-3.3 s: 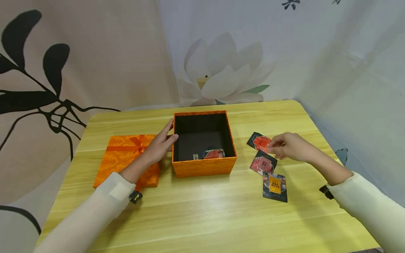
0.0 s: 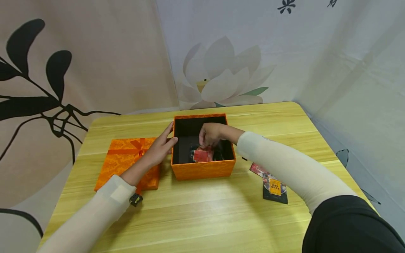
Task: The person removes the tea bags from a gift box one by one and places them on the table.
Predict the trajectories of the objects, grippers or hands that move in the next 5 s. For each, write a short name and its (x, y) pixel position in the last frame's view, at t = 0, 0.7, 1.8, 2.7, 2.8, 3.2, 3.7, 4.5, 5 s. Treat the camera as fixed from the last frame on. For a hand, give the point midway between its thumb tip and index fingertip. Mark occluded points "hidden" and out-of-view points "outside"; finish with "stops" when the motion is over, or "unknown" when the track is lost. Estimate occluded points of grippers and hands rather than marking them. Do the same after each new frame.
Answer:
black tea bag with red label: (202, 155) (200, 138) (268, 122) (285, 135) (286, 136) (292, 141) (288, 141) stops
right hand: (199, 147) (201, 131) (271, 119) (290, 132) (290, 134) (294, 139) (266, 117) (194, 150) (199, 154)

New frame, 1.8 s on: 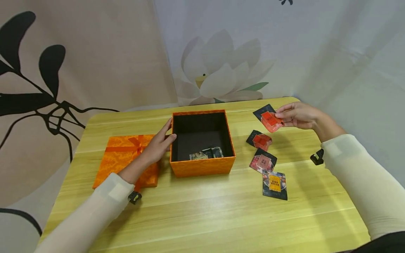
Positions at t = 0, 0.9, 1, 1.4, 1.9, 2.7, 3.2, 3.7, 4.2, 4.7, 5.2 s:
black tea bag with red label: (269, 118) (286, 131) (287, 132) (293, 138) stops
black tea bag with pale cream label: (200, 155) (200, 155) (200, 155) (200, 155) (200, 155) (200, 155) (200, 155) (198, 156) (196, 155) (190, 151) (191, 146)
right hand: (271, 115) (290, 128) (290, 130) (294, 135) (266, 113) (193, 147) (198, 151) (197, 149) (199, 147) (195, 147) (196, 140)

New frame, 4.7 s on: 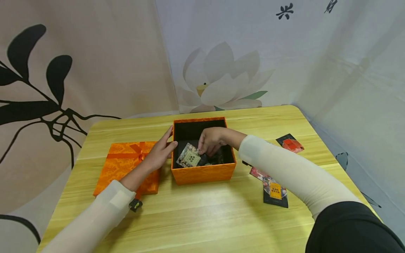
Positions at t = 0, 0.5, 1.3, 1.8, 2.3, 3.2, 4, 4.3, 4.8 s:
black tea bag with pale cream label: (191, 157) (192, 152) (269, 128) (296, 147) (304, 165) (306, 170) stops
right hand: (196, 153) (197, 146) (274, 129) (302, 148) (309, 166) unknown

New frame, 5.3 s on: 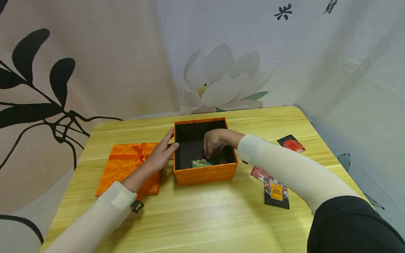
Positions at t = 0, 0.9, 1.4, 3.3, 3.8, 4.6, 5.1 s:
black tea bag with green label: (203, 162) (196, 159) (200, 143) hidden (326, 204) (319, 203) (319, 203)
right hand: (203, 157) (199, 153) (206, 138) unknown

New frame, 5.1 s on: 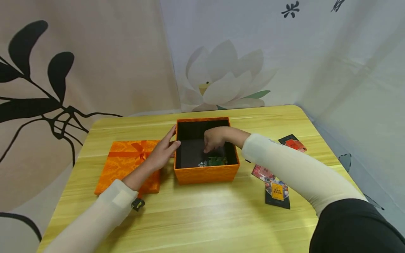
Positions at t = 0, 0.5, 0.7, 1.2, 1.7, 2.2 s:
black tea bag with mint-green label: (217, 161) (217, 161) (216, 162) (217, 162) (213, 153) hidden
right hand: (205, 152) (208, 150) (209, 152) (207, 158) (206, 143) unknown

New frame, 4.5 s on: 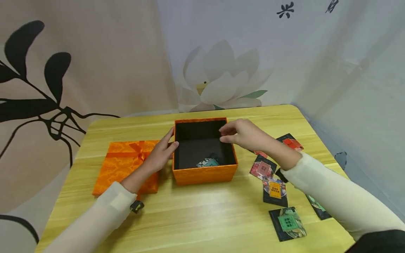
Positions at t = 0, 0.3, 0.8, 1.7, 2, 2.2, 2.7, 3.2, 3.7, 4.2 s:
right hand: (218, 138) (203, 144) (206, 151) (203, 148) (203, 146) (199, 144) (197, 141) (198, 142) (201, 148) (204, 154)

